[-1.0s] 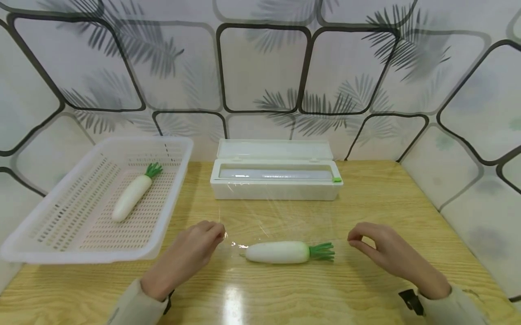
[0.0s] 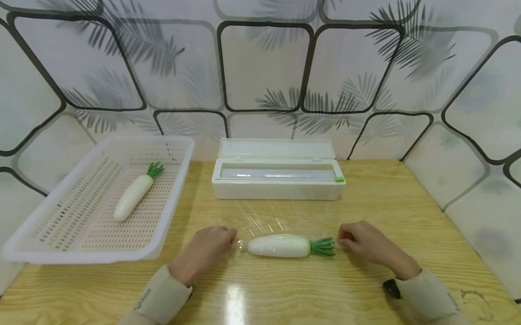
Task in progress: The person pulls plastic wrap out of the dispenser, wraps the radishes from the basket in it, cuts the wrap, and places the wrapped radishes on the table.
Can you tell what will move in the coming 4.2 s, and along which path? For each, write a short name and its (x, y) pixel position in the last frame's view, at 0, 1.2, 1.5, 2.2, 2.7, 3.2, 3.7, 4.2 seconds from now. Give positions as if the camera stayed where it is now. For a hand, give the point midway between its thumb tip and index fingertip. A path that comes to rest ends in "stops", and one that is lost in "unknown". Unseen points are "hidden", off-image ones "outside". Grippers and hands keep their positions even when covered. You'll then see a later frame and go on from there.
white radish with green leaves: (286, 246) (286, 245) (287, 245) (284, 238) (284, 232) (284, 228) (284, 222) (284, 218)
clear plastic wrap sheet: (282, 226) (280, 226) (282, 224) (277, 224) (279, 215) (279, 212) (278, 210) (279, 206)
left hand: (230, 244) (235, 237) (253, 248) (251, 236) (251, 226) (256, 224) (261, 224) (259, 215)
right hand: (337, 243) (335, 232) (321, 249) (319, 237) (318, 228) (315, 224) (315, 226) (314, 215)

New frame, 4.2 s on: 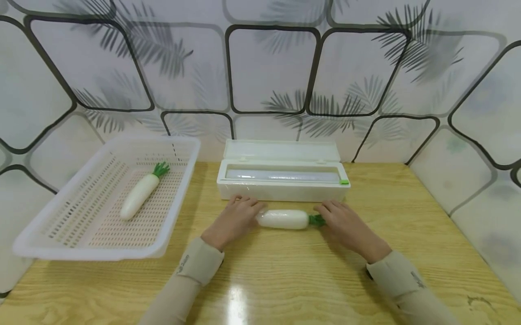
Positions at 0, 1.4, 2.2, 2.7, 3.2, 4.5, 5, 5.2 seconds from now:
white radish with green leaves: (288, 219) (288, 209) (293, 206) stops
clear plastic wrap sheet: (284, 207) (285, 201) (271, 197) stops
left hand: (263, 216) (263, 208) (277, 199) (293, 196) (310, 192) (347, 183) stops
right hand: (318, 218) (318, 209) (342, 184) (338, 181) (338, 179) (340, 184) stops

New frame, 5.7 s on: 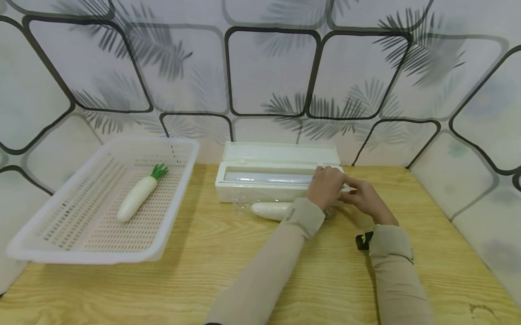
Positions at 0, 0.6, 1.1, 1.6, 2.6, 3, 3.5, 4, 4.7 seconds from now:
clear plastic wrap sheet: (272, 202) (272, 202) (272, 202) (272, 202) (272, 202) (272, 202) (272, 202) (272, 202) (283, 200)
green sliding cutter: hidden hidden (318, 184) (299, 183) (261, 181) (225, 179) (222, 180) (221, 180) hidden
left hand: (342, 185) (336, 186) (319, 184) (308, 185) (263, 183) (229, 181) (225, 180) (226, 181) (231, 184)

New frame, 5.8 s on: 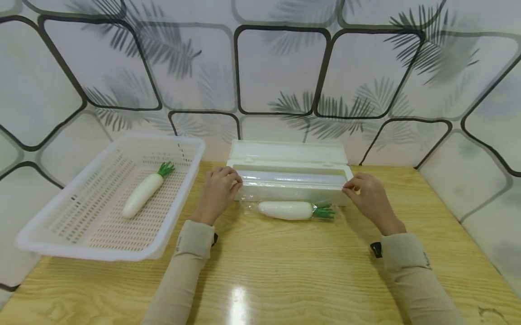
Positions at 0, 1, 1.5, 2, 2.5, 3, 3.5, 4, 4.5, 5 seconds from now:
clear plastic wrap sheet: (291, 200) (292, 202) (292, 203) (292, 204) (292, 206) (293, 211) (293, 215) (294, 211) (294, 208) (294, 207)
left hand: (241, 184) (246, 184) (249, 184) (246, 188) (244, 200) (243, 212) (245, 215) (245, 210) (253, 203) (258, 205)
right hand: (343, 190) (346, 196) (348, 201) (346, 197) (348, 202) (348, 223) (342, 229) (346, 221) (335, 212) (331, 211)

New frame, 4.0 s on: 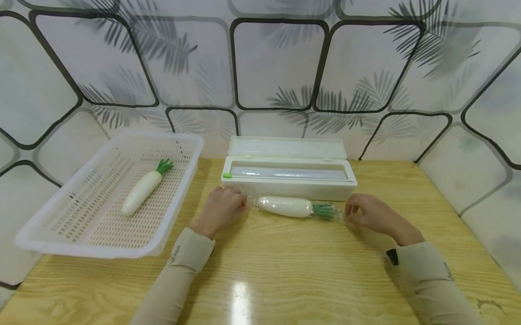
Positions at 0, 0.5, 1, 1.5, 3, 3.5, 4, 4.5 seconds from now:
white radish with green leaves: (292, 207) (291, 204) (292, 203) (292, 203) (292, 206) (293, 205) (296, 204) (313, 209)
clear plastic wrap sheet: (293, 207) (293, 204) (293, 203) (294, 203) (294, 206) (294, 205) (297, 204) (313, 209)
left hand: (245, 206) (253, 199) (257, 201) (258, 201) (254, 202) (254, 197) (265, 201) (285, 208)
right hand: (346, 216) (335, 207) (331, 206) (331, 206) (335, 207) (336, 209) (336, 199) (350, 196)

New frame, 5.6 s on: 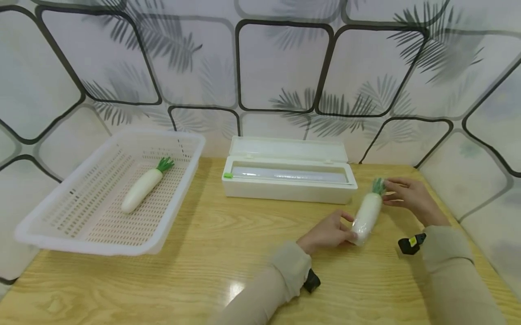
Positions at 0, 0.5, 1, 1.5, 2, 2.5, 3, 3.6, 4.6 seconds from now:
white radish with green leaves: (368, 213) (382, 211) (384, 208) (382, 211) (372, 213) stops
clear plastic wrap sheet: (367, 215) (382, 213) (384, 211) (383, 213) (373, 216) stops
left hand: (355, 229) (377, 232) (389, 231) (388, 234) (359, 228) (315, 209) (272, 190) (242, 179) (241, 178)
right hand: (383, 181) (385, 179) (380, 180) (383, 176) (388, 172) (381, 175) (362, 178) (345, 182) (344, 172)

